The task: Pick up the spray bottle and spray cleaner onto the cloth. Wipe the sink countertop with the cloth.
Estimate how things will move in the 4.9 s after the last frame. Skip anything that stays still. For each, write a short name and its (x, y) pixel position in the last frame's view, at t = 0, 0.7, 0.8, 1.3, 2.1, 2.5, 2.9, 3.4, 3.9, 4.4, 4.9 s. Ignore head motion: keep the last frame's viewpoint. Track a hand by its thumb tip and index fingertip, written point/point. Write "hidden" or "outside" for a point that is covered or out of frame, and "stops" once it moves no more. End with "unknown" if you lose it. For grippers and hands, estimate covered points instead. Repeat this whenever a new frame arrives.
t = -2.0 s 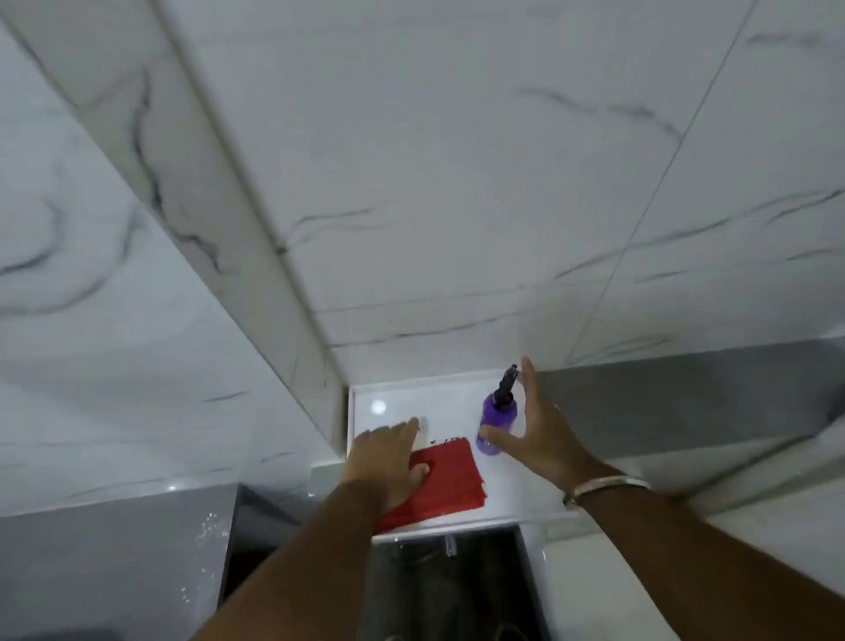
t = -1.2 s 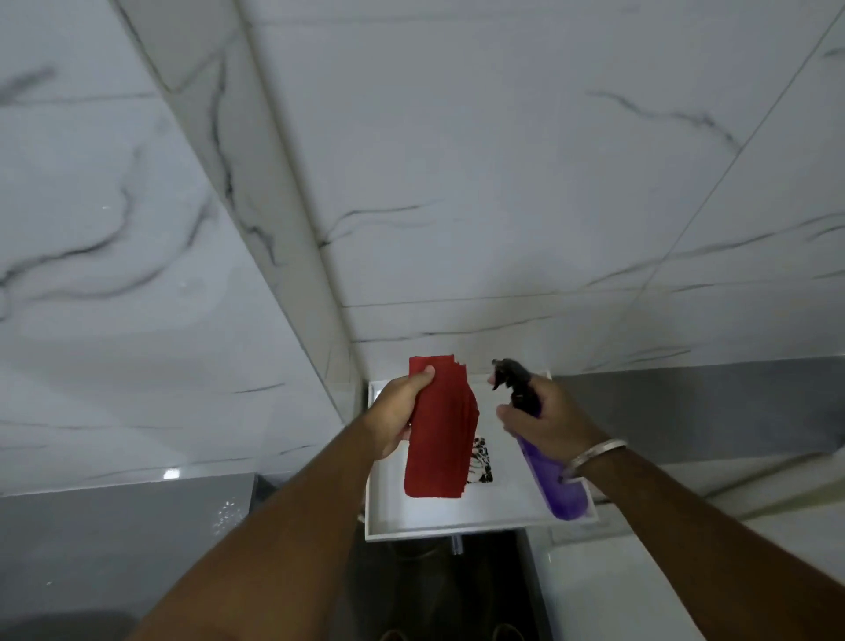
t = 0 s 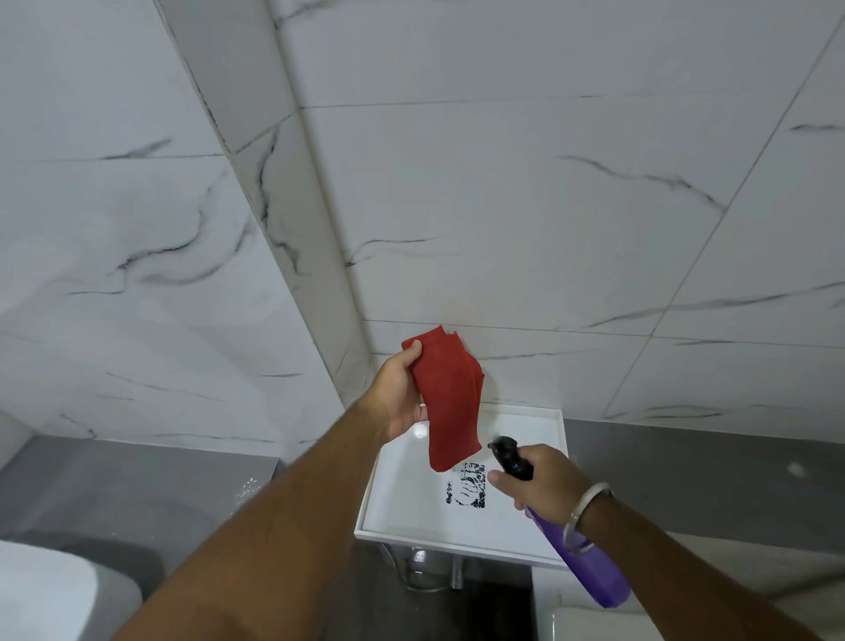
red cloth: (449, 395) (436, 405) (431, 409) (352, 443) (238, 505) (225, 474) (233, 476) (221, 486) (221, 477) (194, 481) (207, 476)
purple spray bottle: (565, 531) (552, 519) (554, 523) (501, 465) (445, 475) hidden hidden hidden hidden hidden hidden
left hand: (421, 345)/(447, 357) (398, 358)/(427, 366) (392, 361)/(420, 367) (312, 395)/(341, 395) (175, 507)/(177, 503) (129, 499)/(134, 476) (86, 509)/(96, 498) (79, 502)/(90, 493) (78, 503)/(88, 491) (87, 505)/(88, 489) (88, 516)/(68, 493)
right hand: (488, 474)/(512, 485) (465, 471)/(484, 478) (471, 467)/(491, 481) (491, 421)/(508, 424) (256, 518)/(268, 503) (231, 498)/(238, 475) (234, 499)/(220, 468) (220, 503)/(202, 477) (207, 506)/(195, 477) (180, 502)/(168, 474) (198, 503)/(187, 475)

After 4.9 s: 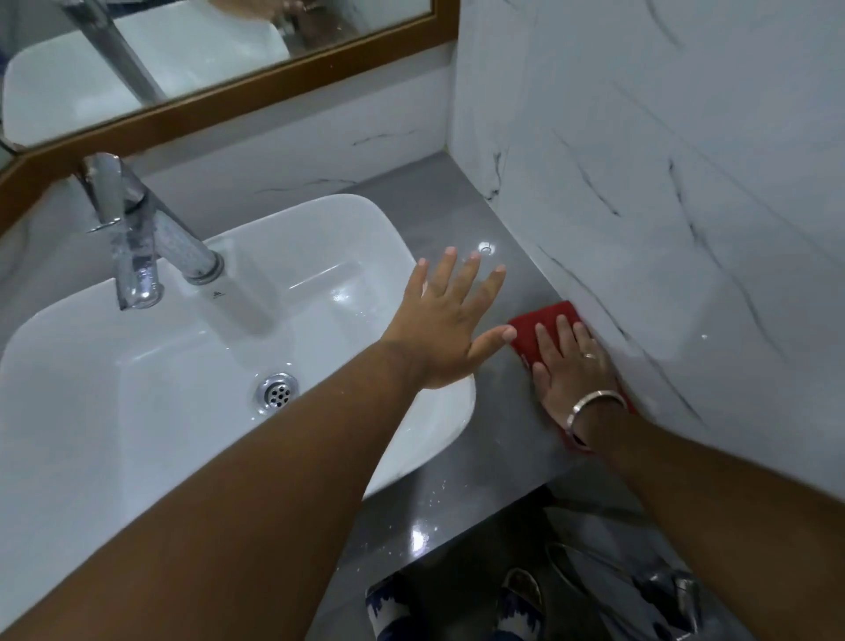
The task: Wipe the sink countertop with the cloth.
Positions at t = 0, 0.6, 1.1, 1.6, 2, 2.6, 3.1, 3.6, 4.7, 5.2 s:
red cloth: (561, 352) (495, 459) (494, 449) (247, 623) (509, 445) (537, 435) (273, 581) (350, 540) outside outside
left hand: (502, 329)/(489, 272) (163, 547)/(135, 472) (165, 540)/(141, 467) (155, 545)/(137, 467) (178, 535)/(160, 458) (156, 552)/(147, 467) (163, 549)/(141, 468) outside (2, 588)/(29, 526) outside/(27, 528)
right hand: (533, 368)/(543, 328) (442, 498)/(459, 445) (492, 476)/(493, 422) outside/(216, 588) (488, 436)/(506, 398) (521, 443)/(521, 394) outside/(272, 569) (308, 569)/(350, 520) outside outside

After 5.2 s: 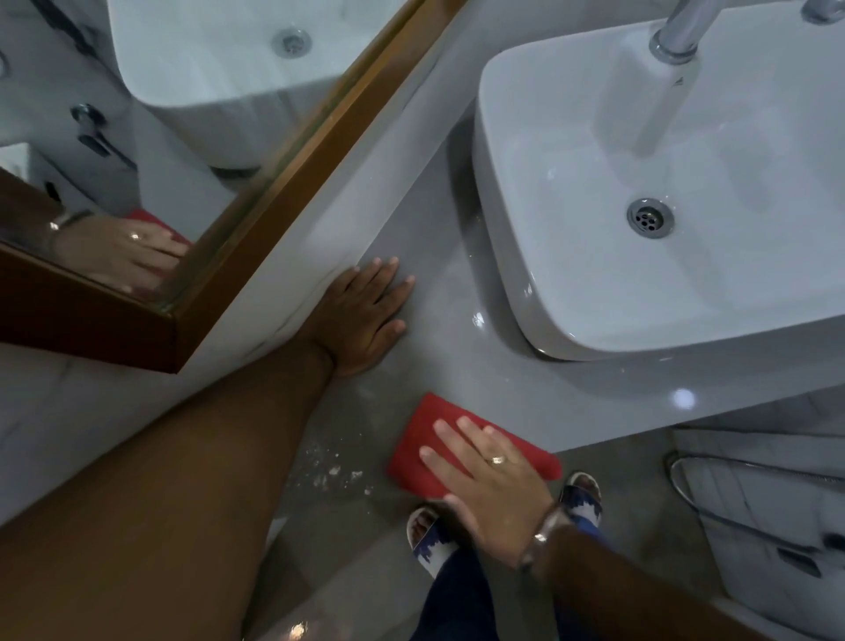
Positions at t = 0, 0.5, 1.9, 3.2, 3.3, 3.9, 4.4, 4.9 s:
red cloth: (462, 455) (511, 425) (524, 381) (323, 469) (392, 412) (247, 499) (311, 418) (390, 370)
left hand: (402, 320)/(404, 278) (404, 328)/(405, 279) (342, 383)/(349, 322) outside outside outside outside outside
right hand: (464, 488)/(447, 432) (494, 466)/(469, 411) (517, 414)/(495, 363) (339, 517)/(307, 472) (380, 449)/(367, 402) (289, 547)/(249, 504) (280, 465)/(272, 407) (370, 378)/(353, 326)

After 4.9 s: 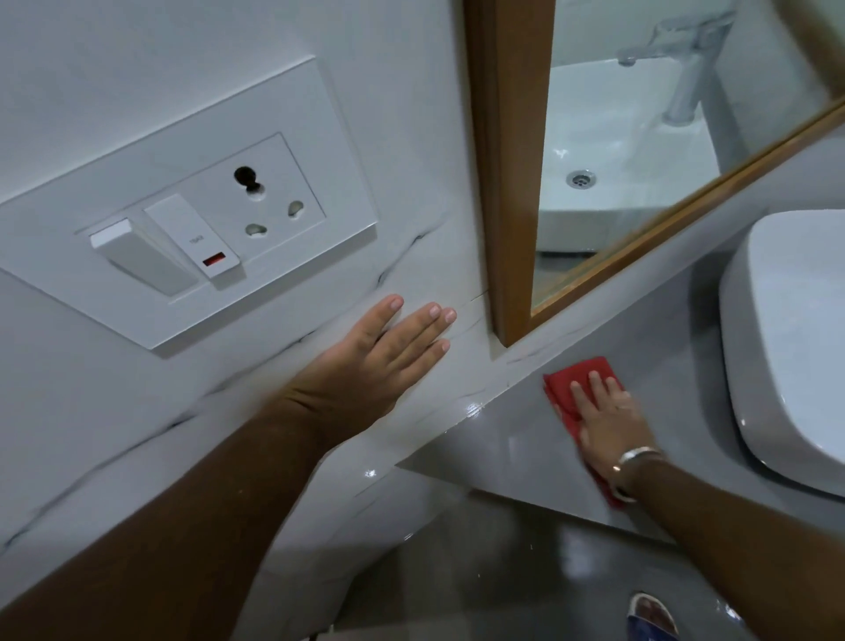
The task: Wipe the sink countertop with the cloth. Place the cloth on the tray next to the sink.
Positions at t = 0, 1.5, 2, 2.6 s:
red cloth: (597, 420) (579, 487) (578, 496) outside
left hand: (413, 365)/(439, 328) (397, 413)/(359, 365) (542, 466)/(543, 435) outside
right hand: (579, 420)/(577, 376) (576, 524)/(542, 469) (637, 501)/(644, 484) outside

